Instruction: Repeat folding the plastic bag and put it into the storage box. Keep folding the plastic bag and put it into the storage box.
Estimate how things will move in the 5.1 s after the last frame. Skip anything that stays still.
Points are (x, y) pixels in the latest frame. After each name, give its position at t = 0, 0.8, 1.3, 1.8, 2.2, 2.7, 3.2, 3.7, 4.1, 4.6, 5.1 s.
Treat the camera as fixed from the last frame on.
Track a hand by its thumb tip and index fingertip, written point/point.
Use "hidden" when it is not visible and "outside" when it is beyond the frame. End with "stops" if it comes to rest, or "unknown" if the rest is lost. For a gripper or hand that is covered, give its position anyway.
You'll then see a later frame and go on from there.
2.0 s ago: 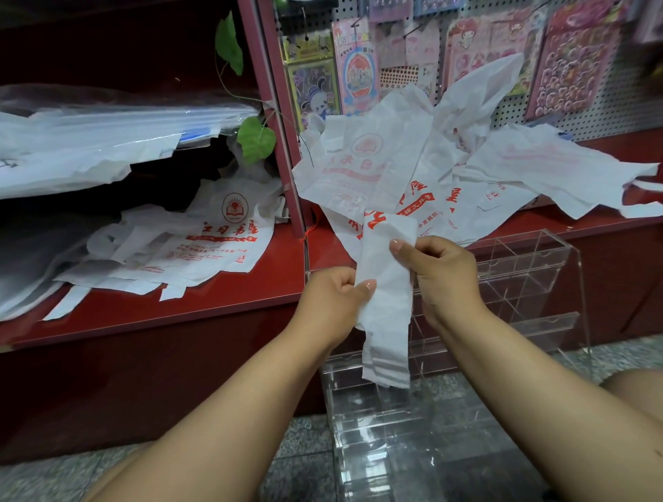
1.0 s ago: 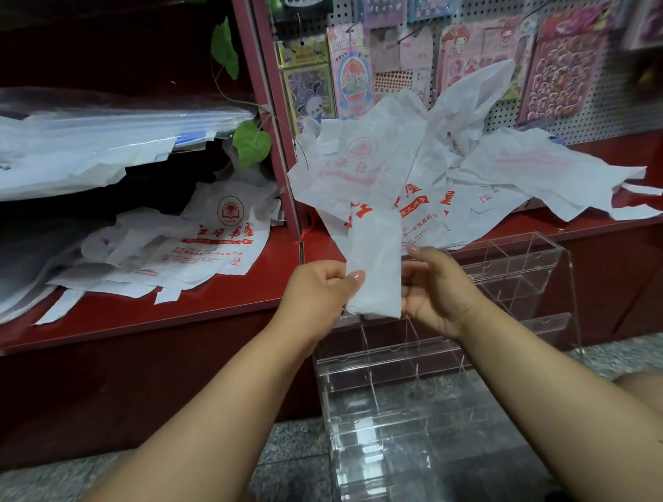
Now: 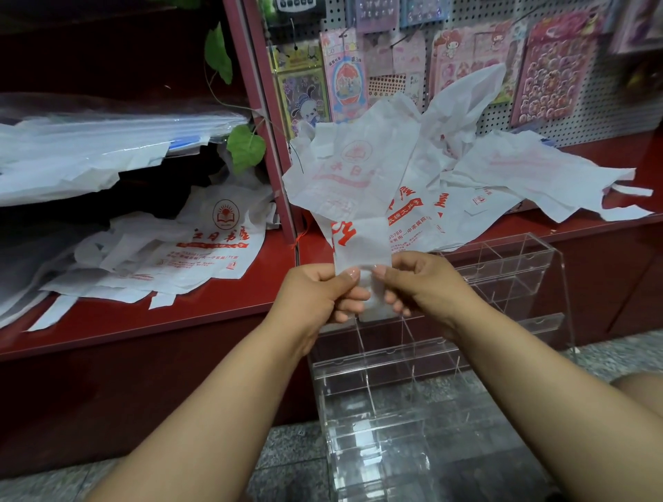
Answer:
white plastic bag with red print: (364, 264) (380, 269) (372, 250) (376, 266) (379, 291) (375, 306) stops
white plastic bag with bold red print: (213, 238) (213, 238) (213, 238) (213, 238) (213, 238) (213, 238) (212, 239) (217, 235) (230, 224) (280, 281) (329, 295)
left hand: (355, 269)/(360, 280) (366, 264)/(348, 251) (364, 242)/(360, 244) (364, 257)/(361, 267) (365, 265)/(348, 295) (269, 260)/(263, 264) (203, 274)/(192, 285) (216, 265)/(208, 260) (252, 236)/(245, 249) (298, 229)/(333, 263) (247, 272)/(229, 275)
right hand: (372, 269)/(376, 278) (384, 258)/(405, 278) (385, 233)/(387, 236) (381, 253)/(383, 257) (381, 276)/(392, 270) (374, 260)/(376, 266) (329, 280)/(329, 286) (328, 280)/(326, 284) (318, 265)/(325, 277) (336, 262)/(327, 281) (397, 280)/(387, 286)

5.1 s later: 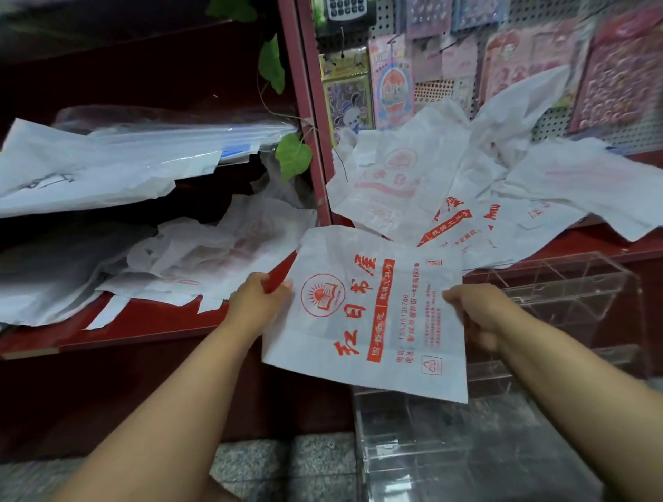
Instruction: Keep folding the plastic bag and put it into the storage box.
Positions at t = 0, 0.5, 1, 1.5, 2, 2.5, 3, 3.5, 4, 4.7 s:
white plastic bag with bold red print: (371, 308) (399, 316) (405, 312) (395, 293) (384, 288) (389, 287) (398, 290) (390, 288) (373, 297) (380, 305)
left hand: (289, 280)/(271, 282) (325, 294)/(301, 253) (325, 302)/(310, 251) (314, 296)/(316, 257) (298, 272)/(301, 260) (276, 239)/(282, 256) (313, 275)/(296, 242) (293, 287)/(305, 283) (296, 285)/(297, 274) (273, 281)/(289, 292)
right hand: (445, 297)/(434, 303) (475, 273)/(481, 270) (486, 276)/(481, 276) (477, 274)/(474, 241) (476, 264)/(467, 249) (499, 224)/(487, 244) (495, 246)/(497, 241) (475, 275)/(467, 270) (464, 276)/(456, 271) (466, 280)/(460, 274)

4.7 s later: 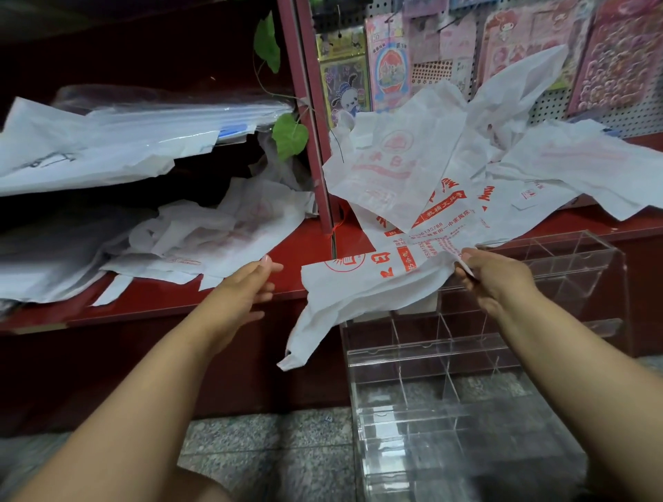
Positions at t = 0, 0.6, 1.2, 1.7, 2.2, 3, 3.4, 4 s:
white plastic bag with bold red print: (375, 282) (377, 287) (398, 327) (397, 330) (383, 325) (386, 277) (385, 273) (375, 268)
left hand: (270, 254)/(286, 267) (275, 361)/(282, 359) (321, 322)/(300, 320) (387, 321)/(370, 290) (371, 285)/(377, 284) (318, 276)/(308, 247) (308, 279)/(310, 271) (298, 280)/(305, 271)
right hand: (458, 256)/(452, 252) (462, 265)/(456, 256) (469, 280)/(461, 270) (419, 268)/(407, 253) (433, 281)/(415, 273) (467, 262)/(460, 250) (465, 263)/(455, 249) (455, 265)/(452, 241)

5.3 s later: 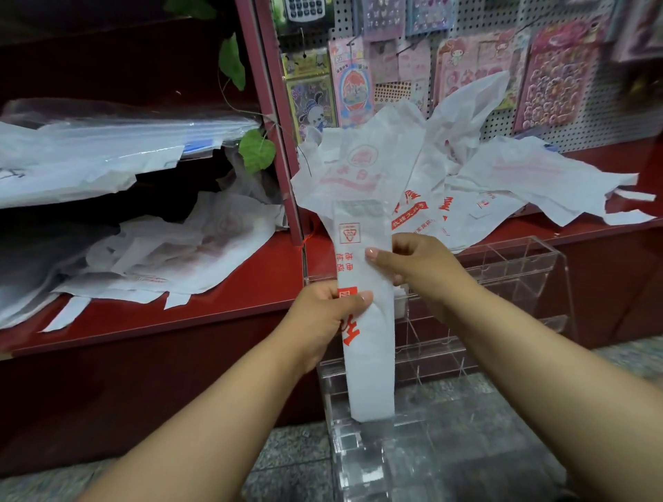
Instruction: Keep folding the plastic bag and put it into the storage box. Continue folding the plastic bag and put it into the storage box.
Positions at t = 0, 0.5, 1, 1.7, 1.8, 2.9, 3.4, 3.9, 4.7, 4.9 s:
white plastic bag with bold red print: (366, 311) (354, 296) (365, 278) (380, 305) (378, 304) (339, 264) (373, 281) (370, 287) (380, 266) (388, 260)
left hand: (367, 295)/(375, 295) (339, 253)/(352, 259) (357, 252)/(356, 279) (358, 266)/(368, 246) (357, 275)/(365, 246) (341, 256)/(346, 254) (372, 302)/(373, 299) (363, 284)/(353, 295) (372, 272)/(365, 297) (377, 266)/(372, 274)
right hand: (366, 251)/(368, 258) (360, 301)/(364, 305) (382, 252)/(387, 274) (377, 277)/(380, 276) (375, 278)/(377, 275) (364, 319)/(380, 323) (378, 281)/(371, 284) (376, 296)/(379, 242) (385, 264)/(395, 254) (390, 255)/(389, 247)

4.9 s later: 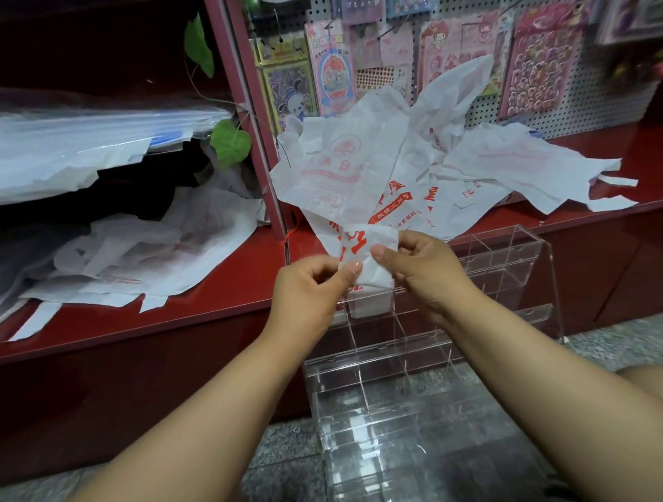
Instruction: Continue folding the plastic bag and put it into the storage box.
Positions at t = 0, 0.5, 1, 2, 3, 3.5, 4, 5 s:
white plastic bag with bold red print: (369, 256) (379, 230) (409, 247) (411, 288) stops
white plastic bag with faint red print: (191, 242) (191, 242) (191, 242) (191, 242) (201, 228) (277, 286) (330, 300) (342, 276)
left hand: (358, 262)/(353, 270) (366, 213)/(364, 220) (400, 237)/(398, 246) (367, 236)/(358, 264) (209, 241)/(205, 253) (323, 240)/(325, 244) (239, 282)/(230, 292) (261, 276)/(260, 246)
right hand: (371, 250)/(370, 242) (382, 207)/(387, 207) (419, 234)/(419, 235) (391, 242)/(394, 252) (315, 274)/(317, 280) (322, 278)/(336, 292) (401, 275)/(413, 283) (418, 259)/(413, 220)

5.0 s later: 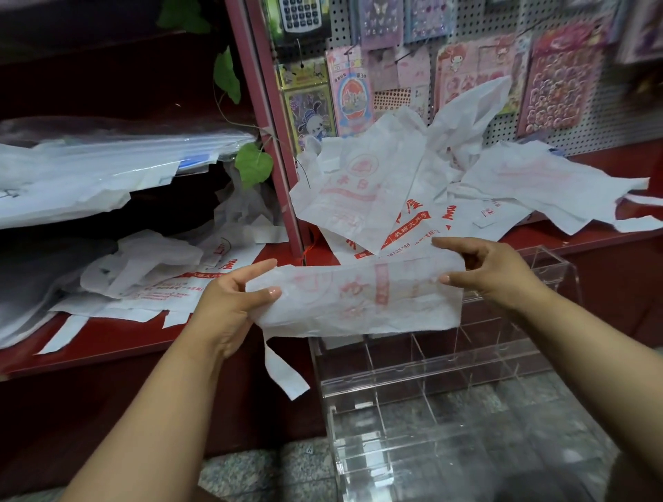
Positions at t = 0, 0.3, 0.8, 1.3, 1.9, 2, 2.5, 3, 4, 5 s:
white plastic bag with faint red print: (360, 296) (362, 292) (358, 290) (361, 291) (356, 281) (356, 279) (353, 276) (371, 340) (372, 309) (373, 310)
left hand: (280, 295)/(280, 265) (272, 281)/(278, 262) (242, 245)/(250, 277) (281, 289)/(278, 281) (280, 306)/(281, 278) (278, 309)/(281, 279) (269, 289)/(263, 291) (389, 329)/(389, 327) (357, 283)/(365, 287) (346, 281)/(357, 252)
right hand: (438, 281)/(432, 242) (440, 256)/(440, 243) (438, 232)/(440, 233) (432, 258)/(437, 247) (432, 276)/(426, 248) (434, 276)/(427, 244) (429, 256)/(430, 253) (393, 243)/(392, 241) (375, 276)/(377, 278) (370, 286)/(378, 288)

